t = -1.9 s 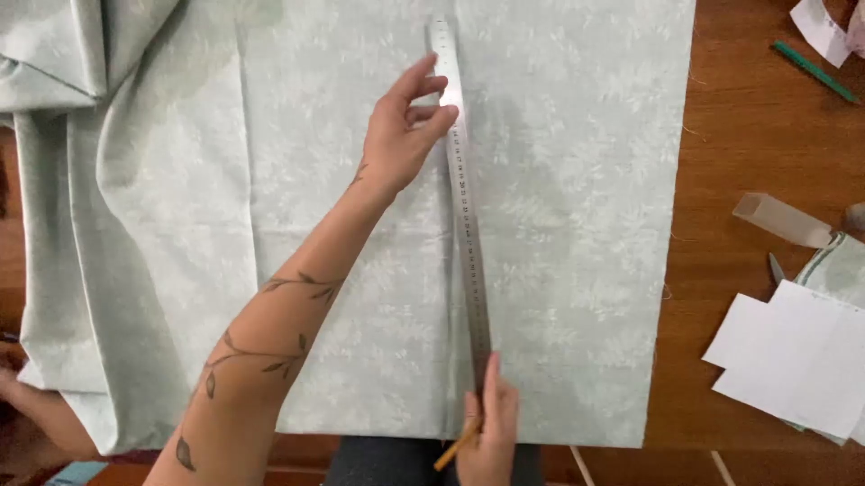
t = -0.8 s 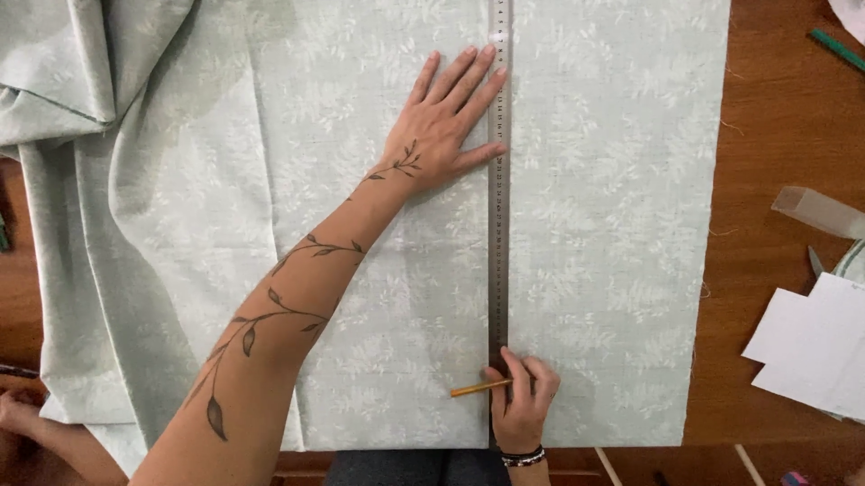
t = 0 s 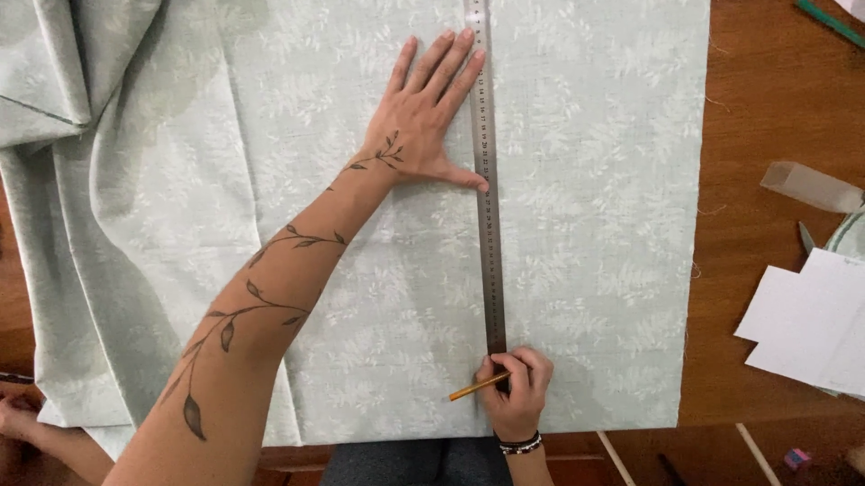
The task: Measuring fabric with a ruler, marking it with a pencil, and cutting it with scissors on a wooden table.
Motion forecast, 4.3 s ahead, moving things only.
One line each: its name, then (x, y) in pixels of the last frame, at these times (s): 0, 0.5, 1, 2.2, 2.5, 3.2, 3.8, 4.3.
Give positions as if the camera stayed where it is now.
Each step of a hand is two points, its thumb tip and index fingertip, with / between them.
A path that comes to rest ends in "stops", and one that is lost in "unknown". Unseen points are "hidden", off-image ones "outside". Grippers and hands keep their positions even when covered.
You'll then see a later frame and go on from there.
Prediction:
long steel ruler: (488, 207) (488, 208) (487, 207) (494, 213) (495, 214) (500, 207) (561, 270) (557, 251)
orange pencil: (484, 383) (477, 387) (483, 398) (550, 281) (550, 284) (510, 349) (670, 373) (694, 284)
left hand: (492, 196)/(483, 52) (490, 195)/(482, 54) (493, 187)/(482, 53) (496, 187)/(486, 58) (495, 188)/(485, 60) (487, 164)/(507, 88) (441, 219)/(420, 208) (460, 255)/(443, 237)
right hand: (488, 359)/(495, 357) (478, 357)/(485, 351) (481, 367)/(490, 354) (516, 255)/(516, 258) (515, 255)/(516, 259) (509, 319)/(529, 304) (673, 305)/(654, 293) (684, 241)/(694, 224)

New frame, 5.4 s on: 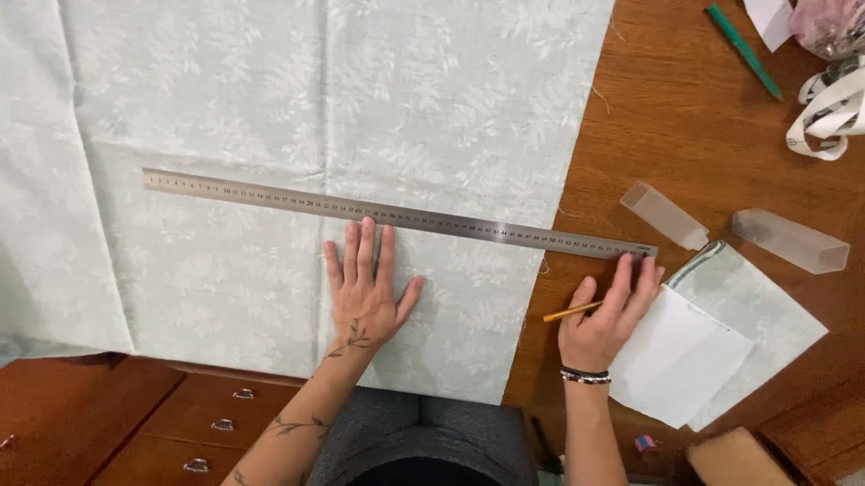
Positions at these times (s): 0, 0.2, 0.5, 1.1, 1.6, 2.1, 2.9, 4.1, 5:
orange pencil: (576, 311) (575, 320) (539, 328) (519, 304) (519, 302) (518, 300) (518, 301) (630, 279) (618, 282)
left hand: (423, 275)/(391, 228) (422, 275)/(391, 228) (423, 276)/(392, 227) (425, 277)/(392, 225) (424, 280)/(393, 225) (423, 277)/(394, 224) (421, 277)/(399, 226) (426, 278)/(408, 225) (427, 278)/(372, 221)
right hand: (592, 276)/(624, 253) (590, 287)/(634, 267) (556, 288)/(575, 259) (528, 269)/(539, 243) (531, 267)/(541, 239) (530, 267)/(541, 240) (529, 268)/(542, 240) (620, 268)/(618, 260) (602, 270)/(604, 262)

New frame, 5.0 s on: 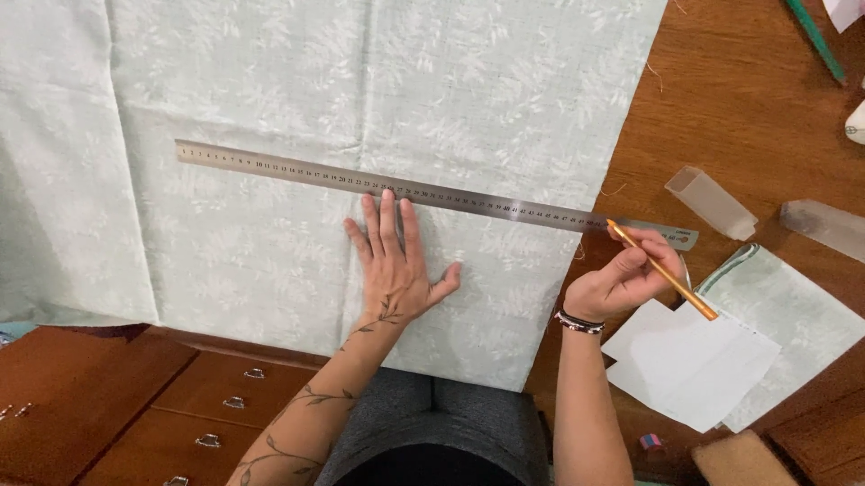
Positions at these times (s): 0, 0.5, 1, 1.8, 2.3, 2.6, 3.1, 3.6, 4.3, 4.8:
orange pencil: (662, 269) (668, 269) (624, 251) (497, 223) (451, 191) (441, 177) (499, 170) (467, 187) (450, 187) (615, 224)
left hand: (457, 260)/(405, 198) (463, 260)/(407, 200) (461, 260)/(443, 204) (459, 261)/(441, 204) (466, 273)/(441, 209) (465, 268)/(441, 215) (458, 261)/(441, 205) stops
right hand: (647, 255)/(647, 248) (653, 252)/(652, 246) (601, 230)/(612, 234) (482, 216)/(483, 209) (434, 190)/(436, 186) (425, 178)/(427, 172) (482, 168)/(484, 167) (445, 185)/(451, 182) (433, 186)/(439, 183) (608, 217)/(610, 210)

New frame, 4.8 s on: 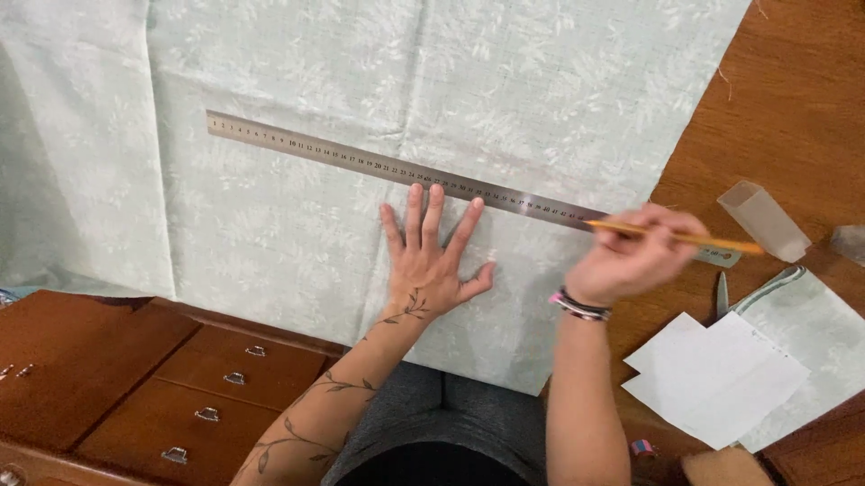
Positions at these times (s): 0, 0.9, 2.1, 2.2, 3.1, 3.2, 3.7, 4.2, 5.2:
orange pencil: (672, 236) (609, 259) (512, 218) (512, 218) (510, 197) (495, 189) (436, 173) (472, 166) (531, 189)
left hand: (491, 260)/(484, 201) (493, 258)/(485, 199) (498, 266)/(484, 204) (495, 263)/(484, 203) (494, 262)/(483, 203) (496, 265)/(482, 207) (501, 280)/(475, 209) (498, 266)/(478, 212) (491, 261)/(484, 200)
right hand: (665, 229)/(668, 221) (587, 241)/(596, 242) (491, 204)/(494, 208) (492, 206)/(495, 210) (484, 189)/(495, 190) (473, 181)/(481, 181) (415, 176)/(418, 166) (451, 167)/(454, 159) (513, 193)/(511, 184)

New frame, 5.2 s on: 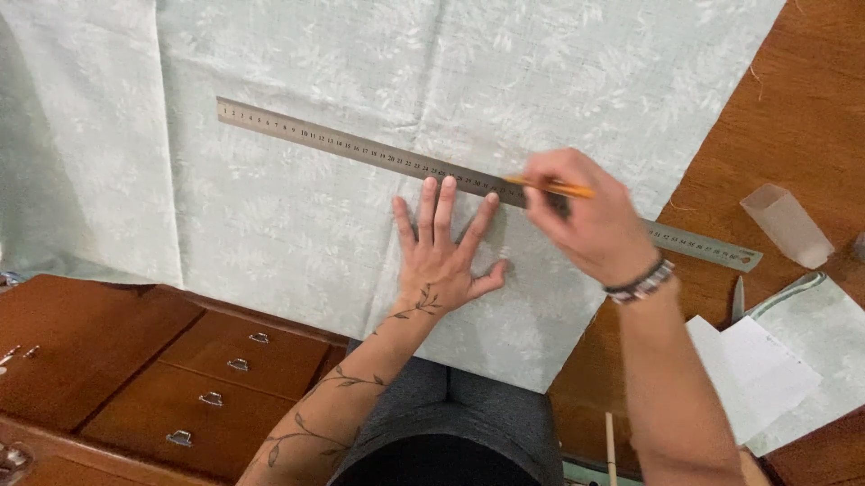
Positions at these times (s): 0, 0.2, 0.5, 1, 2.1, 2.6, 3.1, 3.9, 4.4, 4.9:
long steel ruler: (488, 186) (487, 186) (498, 189) (501, 189) (482, 186) (484, 200) (482, 215) (540, 282) (668, 340) (681, 336)
orange pencil: (549, 186) (650, 215) (718, 235) (712, 239) (449, 139) (644, 179) (607, 216) (570, 440) (609, 388) (618, 372)
left hand: (502, 257)/(498, 196) (510, 257)/(494, 196) (509, 256)/(495, 198) (509, 256)/(494, 197) (505, 258)/(493, 205) (500, 258)/(497, 202) (452, 263)/(457, 239) (328, 299)/(312, 261) (330, 297)/(319, 252) (333, 290)/(323, 244)
right hand: (530, 189)/(527, 181) (625, 214)/(627, 208) (685, 230)/(700, 228) (684, 233)/(689, 230) (435, 151)/(434, 137) (605, 181)/(607, 161) (591, 235)/(614, 212) (583, 360)/(584, 355) (630, 337)/(638, 339) (616, 321)/(645, 329)

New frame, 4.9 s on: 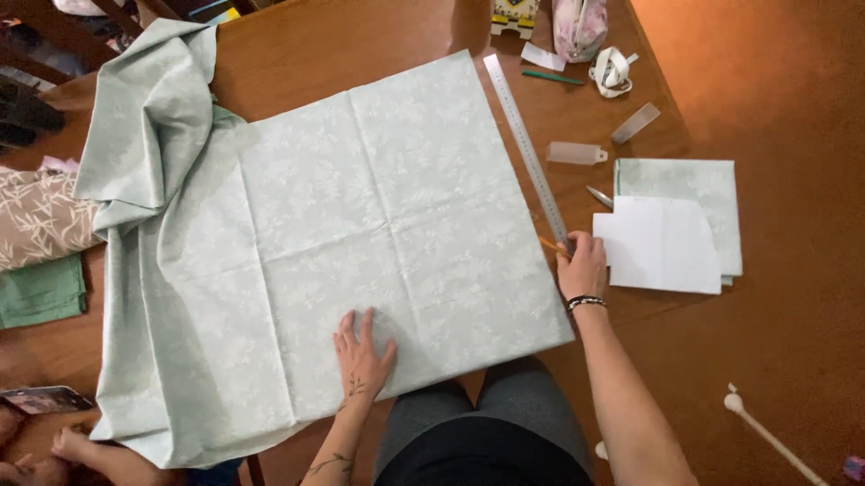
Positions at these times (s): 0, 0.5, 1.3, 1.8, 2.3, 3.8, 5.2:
long steel ruler: (547, 203) (546, 175) stops
orange pencil: (556, 250) (578, 220) stops
black-handled scissors: (601, 198) (595, 193) (567, 225) (487, 265) (485, 285) (558, 177) (554, 182)
left hand: (391, 342)/(371, 310) (450, 326)/(417, 298) (577, 233)/(535, 196) (476, 245)/(492, 241) (481, 269)/(492, 265) (527, 207)/(534, 199) (512, 199)/(516, 195)
right hand: (557, 248)/(572, 239) (590, 207)/(597, 193) (567, 174)/(553, 170) (539, 271)/(537, 260) (515, 318)/(510, 304) (577, 182)/(583, 170) (577, 188)/(578, 161)

